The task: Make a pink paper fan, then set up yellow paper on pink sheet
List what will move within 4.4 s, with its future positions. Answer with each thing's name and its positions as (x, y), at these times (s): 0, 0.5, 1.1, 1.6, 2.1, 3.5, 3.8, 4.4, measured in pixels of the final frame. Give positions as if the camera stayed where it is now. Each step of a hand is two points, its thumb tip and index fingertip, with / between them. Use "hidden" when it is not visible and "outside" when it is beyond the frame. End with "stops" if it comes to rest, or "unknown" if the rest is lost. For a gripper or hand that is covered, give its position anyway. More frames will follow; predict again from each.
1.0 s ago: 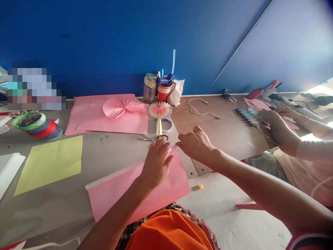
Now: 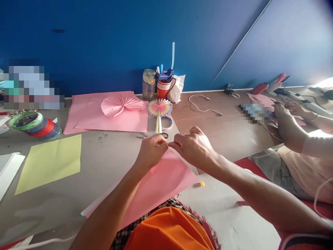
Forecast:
pink paper sheet with taped edge: (148, 186) (155, 184) (148, 181) (149, 180) (143, 183) (112, 190) (117, 189) (137, 183)
white tape roll with red core: hidden (185, 143) (192, 143) (197, 143) stops
left hand: (165, 146)/(166, 150) (159, 143)/(159, 147) (155, 144)/(156, 141) (156, 144)/(158, 142) (149, 137)/(142, 138) (124, 161)/(121, 165) (127, 160)/(123, 164) (111, 170)/(107, 173)
right hand: (170, 143)/(180, 147) (177, 146)/(186, 157) (194, 139)/(188, 136) (161, 150)/(162, 151) (154, 150)/(157, 154) (149, 160)/(138, 154) (150, 161)/(138, 152) (160, 156)/(153, 154)

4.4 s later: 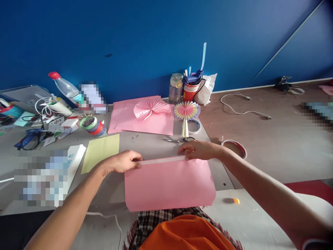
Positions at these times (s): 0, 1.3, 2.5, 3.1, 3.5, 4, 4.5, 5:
pink paper sheet with taped edge: (169, 183) (166, 185) (157, 190) stops
yellow paper sheet: (101, 152) (101, 152) (101, 153) (105, 152) (135, 168) (146, 178) (147, 180) (144, 184)
left hand: (142, 166)/(139, 168) (132, 160)/(134, 163) (112, 171)/(112, 161) (99, 166)/(100, 163) (136, 184)/(141, 182) (150, 193)/(155, 191) (142, 190)/(140, 173) (136, 194)/(137, 175)
right hand: (187, 160)/(179, 156) (211, 146)/(208, 147) (152, 177)/(146, 161) (152, 177)/(146, 161) (153, 173)/(145, 161) (153, 171)/(147, 159) (152, 172)/(148, 166) (174, 167)/(169, 156)

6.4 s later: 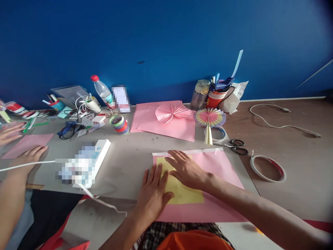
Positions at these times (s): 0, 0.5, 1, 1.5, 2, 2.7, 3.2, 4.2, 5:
pink paper sheet with taped edge: (200, 182) (200, 178) (205, 180) (204, 181) (203, 180) (206, 176) (193, 174) (203, 172) (203, 172)
yellow paper sheet: (178, 181) (178, 179) (181, 183) (181, 182) (181, 182) (182, 183) (178, 172) stops
left hand: (171, 192)/(168, 172) (169, 187)/(164, 168) (169, 189)/(165, 169) (166, 187)/(165, 176) (163, 185)/(164, 177) (163, 158)/(160, 156) (156, 147)/(154, 149) (163, 150)/(166, 143) (163, 150)/(166, 144)
right hand: (171, 170)/(166, 159) (170, 170)/(166, 159) (171, 173)/(169, 164) (159, 154)/(156, 155) (161, 156)/(157, 158) (163, 154)/(158, 145) (164, 142)/(161, 137) (167, 143)/(166, 146) (168, 143)/(168, 147)

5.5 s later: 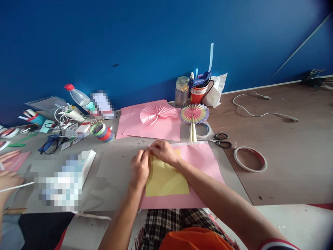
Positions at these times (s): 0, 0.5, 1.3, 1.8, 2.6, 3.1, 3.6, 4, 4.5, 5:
left hand: (148, 155)/(150, 147) (147, 154)/(150, 147) (146, 154)/(149, 148) (147, 153)/(149, 148) (147, 154)/(149, 149) (146, 154)/(149, 150) (146, 153)/(149, 151) (146, 153)/(149, 151) (146, 153)/(149, 151) (145, 153)/(145, 152)
right hand: (152, 148)/(154, 153) (150, 149)/(151, 151) (149, 150)/(148, 151) stops

